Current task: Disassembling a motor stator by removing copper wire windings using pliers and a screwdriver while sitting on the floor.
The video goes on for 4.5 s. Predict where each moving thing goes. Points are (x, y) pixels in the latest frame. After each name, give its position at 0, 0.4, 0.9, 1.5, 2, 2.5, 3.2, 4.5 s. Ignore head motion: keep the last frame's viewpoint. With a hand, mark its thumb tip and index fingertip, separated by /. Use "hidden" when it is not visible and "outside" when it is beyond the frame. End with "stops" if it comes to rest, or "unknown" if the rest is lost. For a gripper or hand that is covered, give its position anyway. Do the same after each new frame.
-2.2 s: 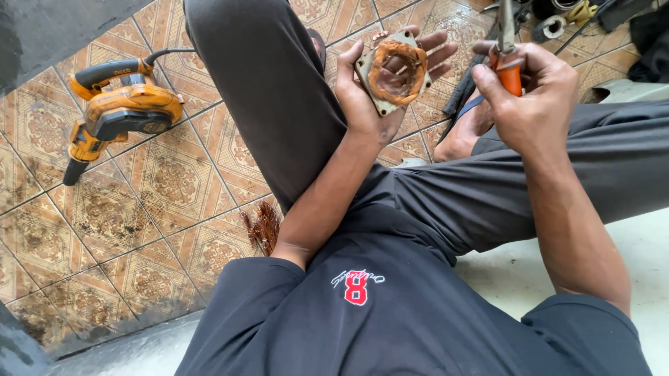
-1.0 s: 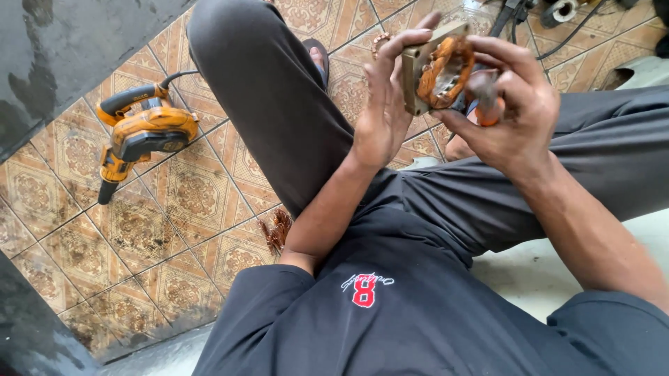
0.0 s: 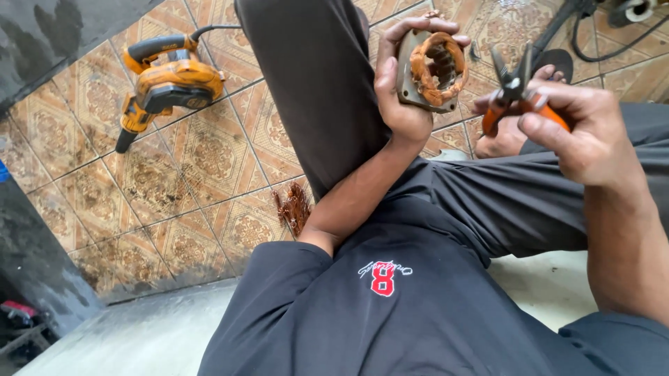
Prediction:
motor stator with copper windings: (431, 71) (413, 65) (422, 52) (446, 70) (474, 76) (477, 74) (475, 56) (508, 55)
orange-handled needle-nose pliers: (514, 96) (472, 140) (525, 94) (495, 114) (497, 113) (488, 115) (486, 104) (492, 98)
left hand: (393, 64)/(424, 25) (378, 73)/(388, 22) (386, 40)/(409, 14) (411, 39)/(469, 11) (462, 43)/(508, 19) (464, 44)/(511, 37) (456, 41)/(503, 15) (507, 33)/(536, 12)
right hand: (526, 125)/(530, 125) (485, 154)/(479, 153) (515, 124)/(522, 125) (490, 137)/(498, 121) (474, 137)/(497, 129) (479, 138)/(488, 135) (464, 119)/(496, 89) (464, 98)/(475, 99)

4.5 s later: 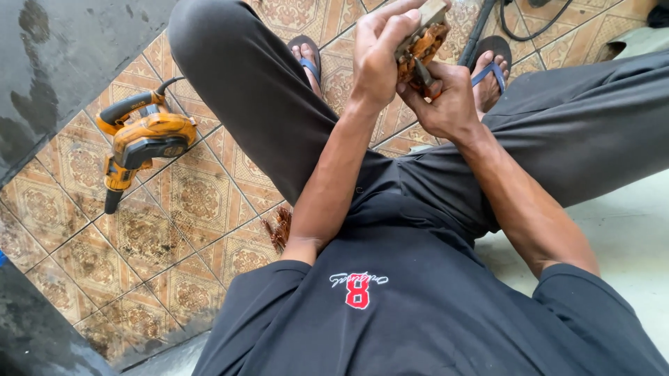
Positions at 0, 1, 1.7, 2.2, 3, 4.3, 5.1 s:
motor stator with copper windings: (420, 40) (372, 38) (408, 48) (401, 49) (375, 44) (402, 49) (415, 56)
orange-handled needle-nose pliers: (426, 81) (471, 57) (471, 44) (458, 42) (474, 44) (434, 92) (431, 99)
left hand: (410, 21)/outside (349, 24)/outside (390, 50)/(417, 6) (379, 43)/(408, 6) (341, 21)/outside (391, 55)/(413, 13) (410, 68)/(435, 25)
right hand: (401, 88)/(412, 86) (426, 76)/(443, 64) (406, 85)/(439, 68) (405, 71)/(424, 36) (437, 62)/(448, 60) (425, 113)/(422, 107) (422, 116)/(413, 114)

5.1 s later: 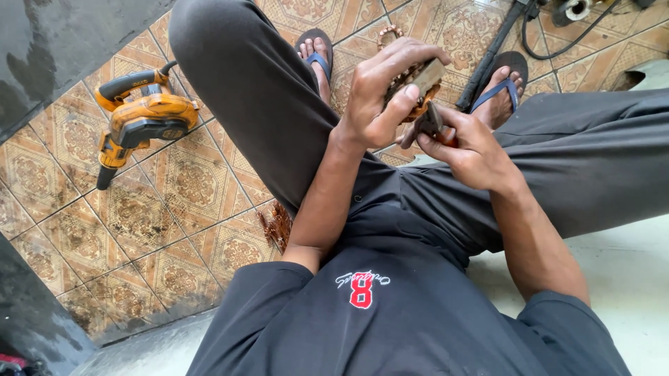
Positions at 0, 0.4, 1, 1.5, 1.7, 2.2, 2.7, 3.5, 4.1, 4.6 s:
motor stator with copper windings: (420, 88) (426, 76) (441, 48) (445, 75) (439, 60) (431, 49) (443, 71) (453, 51) (394, 53) (388, 48)
orange-handled needle-nose pliers: (432, 123) (435, 112) (455, 83) (448, 118) (443, 103) (457, 84) (450, 114) (470, 91) (453, 103) (458, 87)
left hand: (414, 99)/(443, 59) (418, 61)/(448, 53) (431, 35)/(461, 16) (438, 61)/(481, 49) (431, 47)/(468, 34) (419, 38)/(433, 27) (430, 62)/(455, 40) (443, 36)/(467, 22) (363, 26)/(400, 6) (366, 43)/(364, 15)
right hand: (421, 139)/(412, 136) (408, 132)/(422, 133) (435, 86)/(449, 87) (419, 164)/(446, 152) (415, 137)/(420, 136) (445, 91)/(461, 75) (423, 147)/(434, 137) (449, 94)/(461, 100) (451, 103)/(434, 97) (428, 100)/(442, 95)

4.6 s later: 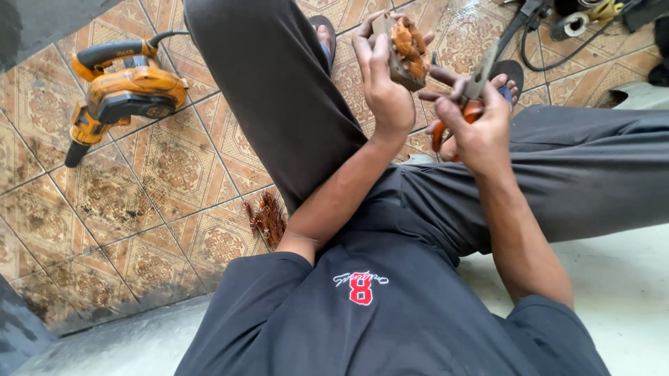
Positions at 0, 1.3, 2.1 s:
motor stator with copper windings: (403, 50) (476, 61) (482, 68)
orange-handled needle-nose pliers: (470, 96) (527, 90) (541, 112)
left hand: (382, 43)/(382, 14) (468, 87)/(459, 24) (463, 99)/(463, 28)
right hand: (439, 106)/(453, 103) (499, 91)/(509, 89) (491, 110)/(524, 107)

